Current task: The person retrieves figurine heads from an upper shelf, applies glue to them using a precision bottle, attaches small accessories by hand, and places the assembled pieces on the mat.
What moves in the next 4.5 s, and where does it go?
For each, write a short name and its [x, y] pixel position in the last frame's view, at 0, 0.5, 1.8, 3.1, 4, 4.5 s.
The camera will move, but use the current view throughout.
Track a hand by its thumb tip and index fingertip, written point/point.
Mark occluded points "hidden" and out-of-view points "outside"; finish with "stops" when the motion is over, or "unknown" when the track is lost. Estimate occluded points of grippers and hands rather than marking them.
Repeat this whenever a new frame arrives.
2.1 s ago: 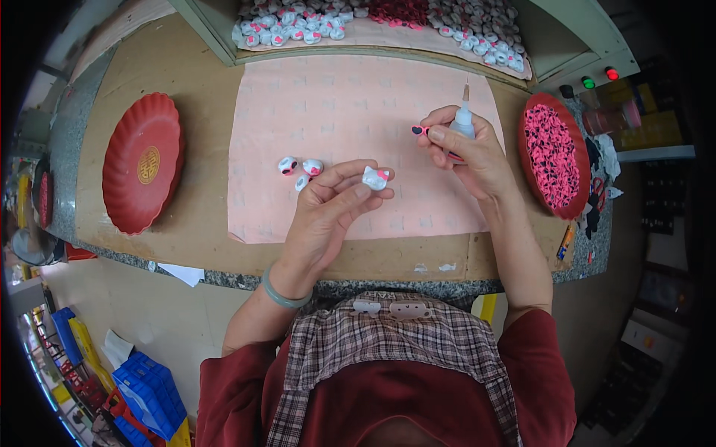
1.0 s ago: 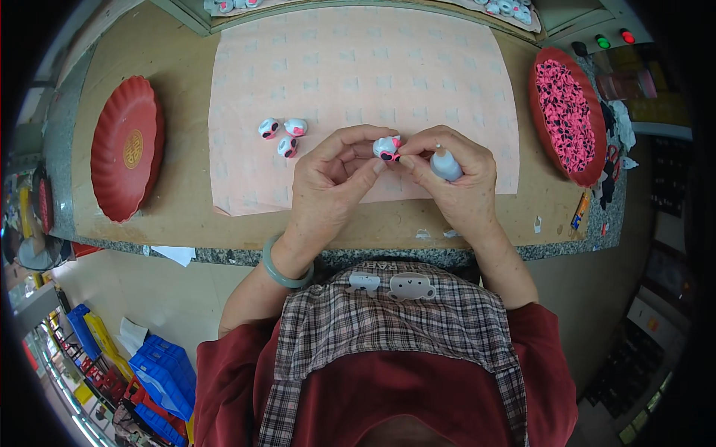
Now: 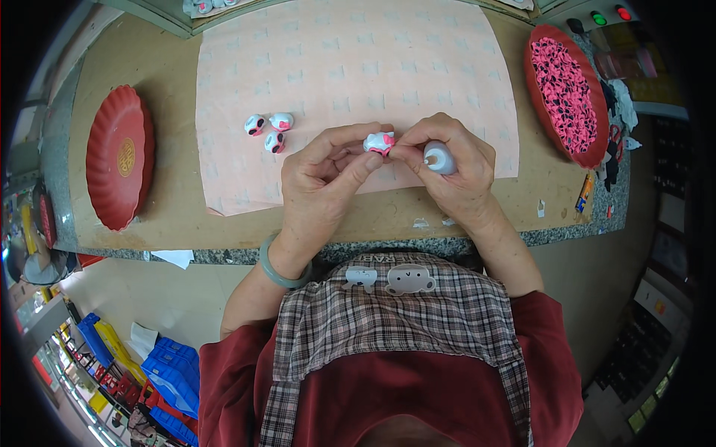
needle-tip glue bottle: [439, 159] [440, 176] [435, 162] [434, 160] [434, 148] [431, 142]
right hand: [397, 151]/[412, 134] [395, 153]/[408, 145] [388, 155]/[394, 132] [391, 154]/[402, 143] [397, 161]/[410, 150] [393, 159]/[405, 146]

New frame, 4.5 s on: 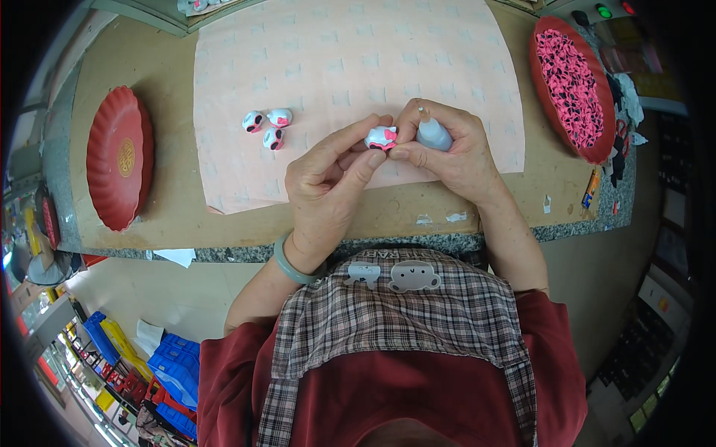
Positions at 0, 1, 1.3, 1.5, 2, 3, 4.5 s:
needle-tip glue bottle: [434, 135] [434, 141] [434, 141] [433, 140] [431, 138] [436, 138] [443, 124]
right hand: [394, 153]/[406, 140] [389, 152]/[393, 131] [391, 151]/[395, 132] [389, 152]/[394, 136] [388, 150]/[393, 134] [393, 141]/[398, 131] [403, 128]/[407, 132]

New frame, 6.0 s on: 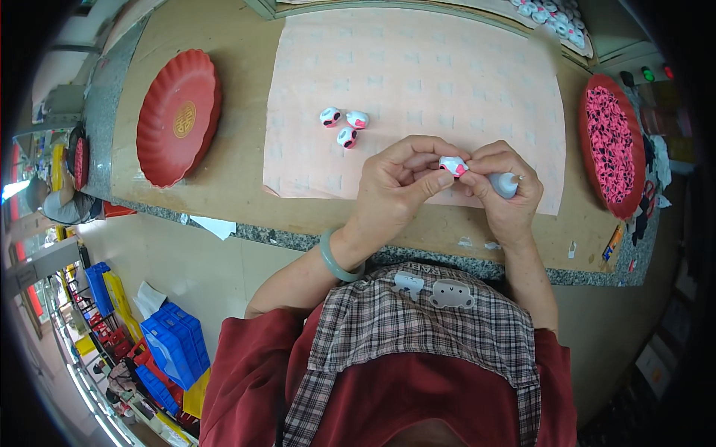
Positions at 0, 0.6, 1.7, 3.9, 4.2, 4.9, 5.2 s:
white cat figurine head with pink bow: [453, 167] [449, 164] [430, 150] [439, 160] [439, 160] [424, 148] [420, 145]
tiny pink and black sunglasses: [451, 173] [447, 170] [425, 158] hidden hidden [422, 156] [417, 152]
needle-tip glue bottle: [503, 184] [499, 182] [501, 181] [470, 187] [469, 187] [502, 188] [500, 181]
left hand: [449, 174]/[453, 148] [446, 172]/[449, 147] [417, 157]/[427, 125] unknown
right hand: [462, 177]/[472, 168] [458, 172]/[467, 164] [458, 171]/[467, 152] [447, 168]/[454, 150] [446, 168]/[454, 150] [469, 169]/[468, 145] [471, 163]/[468, 140]

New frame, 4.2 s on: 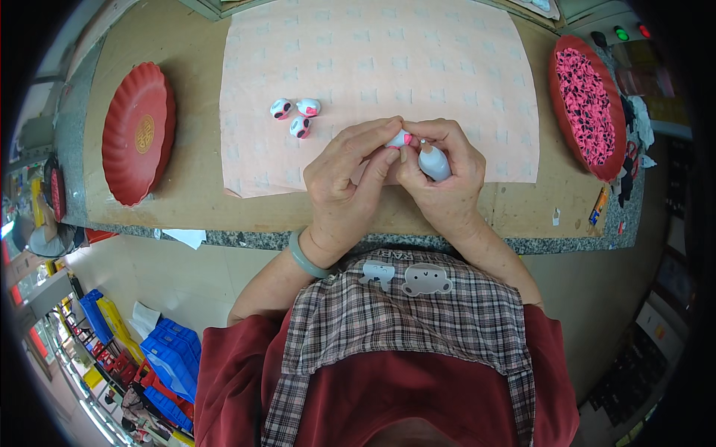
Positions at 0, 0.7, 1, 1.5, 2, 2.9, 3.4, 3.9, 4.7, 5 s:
white cat figurine head with pink bow: [398, 139] [379, 129] [373, 125] [314, 124] [281, 125] stops
tiny pink and black sunglasses: hidden [376, 137] [369, 133] [310, 134] [280, 129] [278, 123] [278, 123] [278, 123] [278, 123] hidden
needle-tip glue bottle: [434, 163] [469, 161] [466, 154] [466, 147] [458, 148] [447, 153] [472, 123] [409, 157] [234, 170] [200, 165]
white cat figurine head with pink bow: hidden hidden hidden hidden hidden hidden outside [376, 159] hidden hidden
left hand: [391, 151]/[392, 127] [364, 133]/[376, 106] [351, 129]/[370, 101] [301, 130]/[309, 102] [273, 134]/[271, 111] outside outside [401, 179]/[413, 139] [252, 174]/[232, 159] [214, 170]/[205, 157]
right hand: [406, 146]/[412, 126] [431, 145]/[426, 119] [433, 138]/[427, 114] [431, 136]/[428, 114] [427, 134]/[423, 115] [415, 143]/[411, 125] [451, 131]/[450, 97] [399, 167]/[382, 113] outside outside

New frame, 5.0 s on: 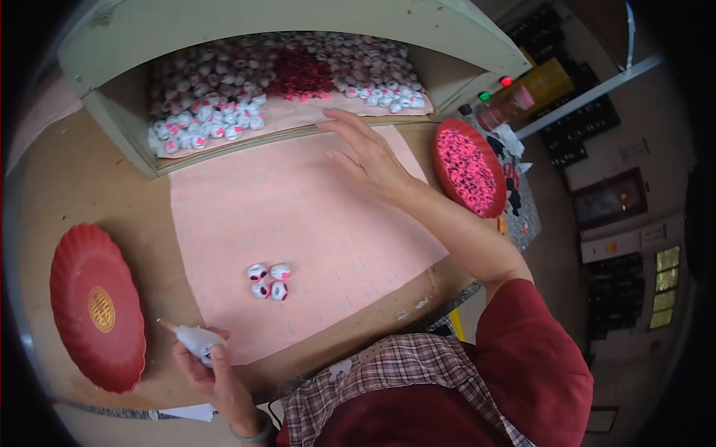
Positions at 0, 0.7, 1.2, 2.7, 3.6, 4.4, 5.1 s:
needle-tip glue bottle: [201, 342] [193, 335] [212, 346] hidden [222, 362] [213, 348] [201, 330]
black control knob: [465, 110] [478, 110] [485, 110] [485, 110] [485, 110] [470, 113] [470, 113]
left hand: [221, 344]/[201, 333] [198, 337]/[185, 332] [217, 352]/[198, 342] unknown
right hand: [340, 146]/[333, 121] [478, 110]/[488, 108] [485, 106]/[487, 107] [485, 106]/[488, 107] [484, 107]/[491, 107] [399, 137]/[396, 94] unknown

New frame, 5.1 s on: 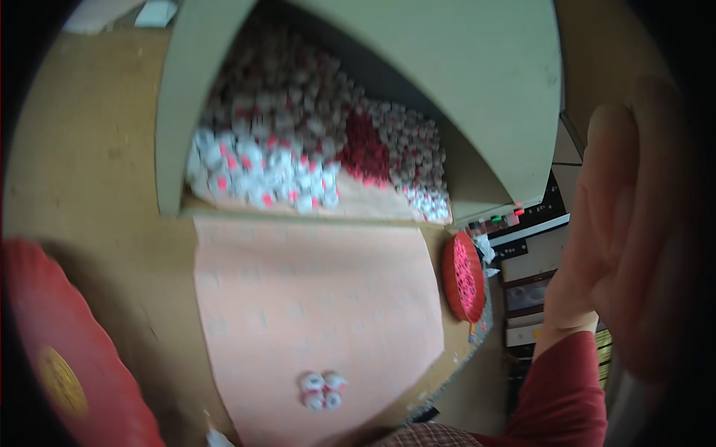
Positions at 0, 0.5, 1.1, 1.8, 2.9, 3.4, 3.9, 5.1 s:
needle-tip glue bottle: [218, 439] hidden hidden [200, 434] [452, 339] [449, 343] [467, 345] [476, 362]
left hand: outside [230, 413]/[183, 394] [235, 431]/[194, 416] [217, 436]/[198, 434] [427, 383]/[426, 361] [433, 387]/[431, 365] [434, 393]/[429, 368] [422, 396]/[416, 372]

